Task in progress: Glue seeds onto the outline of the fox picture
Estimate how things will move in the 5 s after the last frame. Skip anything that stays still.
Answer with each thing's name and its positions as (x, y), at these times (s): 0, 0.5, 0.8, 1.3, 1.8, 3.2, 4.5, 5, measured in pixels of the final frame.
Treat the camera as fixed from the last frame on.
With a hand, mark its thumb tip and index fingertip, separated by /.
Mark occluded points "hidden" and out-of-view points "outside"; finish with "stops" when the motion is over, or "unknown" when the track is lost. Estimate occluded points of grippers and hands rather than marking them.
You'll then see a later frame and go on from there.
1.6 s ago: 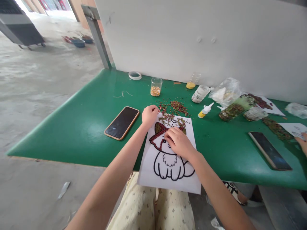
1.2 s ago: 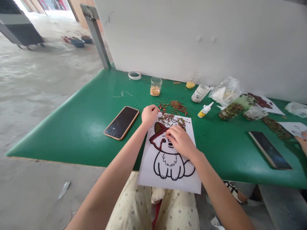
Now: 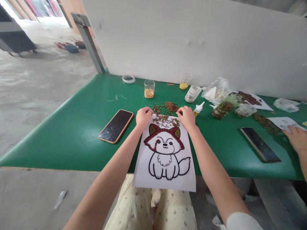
right hand: (178, 112)/(177, 114) (171, 118)/(169, 121) (164, 140)/(162, 143) (164, 139)/(161, 139) (167, 140)/(163, 136) (166, 141)/(164, 139) stops

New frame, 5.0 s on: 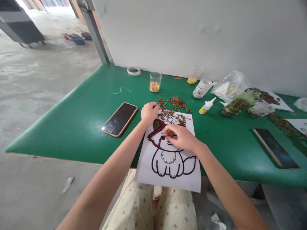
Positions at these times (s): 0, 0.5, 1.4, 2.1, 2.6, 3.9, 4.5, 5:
right hand: (169, 137)/(167, 136) (168, 135)/(166, 135) (168, 136)/(168, 136) (169, 135)/(169, 136) (167, 134)/(169, 134) (163, 135)/(165, 136) stops

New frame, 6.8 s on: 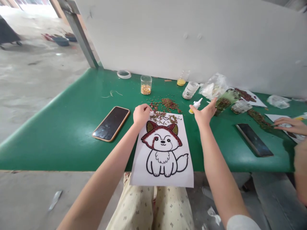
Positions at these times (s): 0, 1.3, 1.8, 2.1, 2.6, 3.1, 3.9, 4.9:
small white glue bottle with yellow label: (195, 106) (166, 126) (163, 125) stops
left hand: (147, 110)/(151, 112) (170, 135)/(168, 126) (169, 134)/(167, 127) stops
right hand: (191, 106)/(211, 97) (161, 140)/(162, 120) (157, 135)/(159, 122) stops

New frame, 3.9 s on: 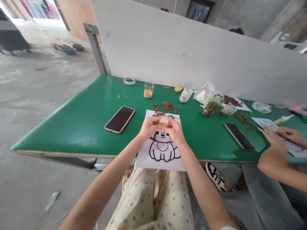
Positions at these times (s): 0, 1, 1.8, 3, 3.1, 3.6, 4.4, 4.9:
right hand: (159, 126)/(159, 119) (159, 126)/(160, 119) (159, 126)/(159, 119) (159, 125)/(159, 117) (159, 126)/(159, 118) (158, 126)/(159, 118) (158, 126)/(158, 116) (161, 121)/(160, 113)

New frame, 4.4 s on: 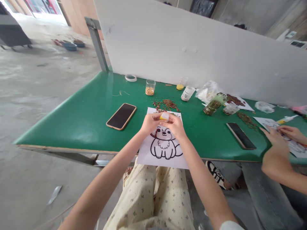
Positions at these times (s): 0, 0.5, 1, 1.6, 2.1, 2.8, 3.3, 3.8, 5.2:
small white glue bottle with yellow label: (164, 117) (165, 117) (168, 117) (175, 115) (175, 115) (175, 115) (179, 116) (188, 121) (166, 117)
left hand: (166, 122)/(168, 117) (167, 121)/(169, 117) (166, 119)/(168, 113) (165, 122)/(166, 124) (165, 124)/(166, 126) (164, 123)/(165, 125) (164, 123)/(165, 125) (163, 123)/(164, 125) (159, 113)/(160, 113)
right hand: (160, 123)/(160, 113) (162, 119)/(162, 110) (166, 118)/(166, 112) (178, 113)/(176, 107) (177, 112)/(176, 107) (177, 113)/(176, 108) (181, 114)/(180, 109) (197, 112)/(190, 118) (162, 119)/(162, 115)

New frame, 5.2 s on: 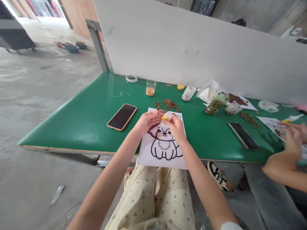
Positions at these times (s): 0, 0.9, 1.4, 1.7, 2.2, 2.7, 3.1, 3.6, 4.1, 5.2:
small white glue bottle with yellow label: (167, 118) (167, 118) (170, 116) (169, 115) (162, 118) (157, 121) (175, 114) (195, 107) (197, 102) (187, 106)
right hand: (163, 120)/(163, 116) (163, 120)/(163, 117) (166, 117)/(167, 115) (165, 116)/(166, 114) (159, 120)/(159, 118) (154, 124)/(153, 122) (174, 113)/(173, 111) (195, 108)/(194, 109) (191, 102)/(191, 105) (184, 109)/(186, 107)

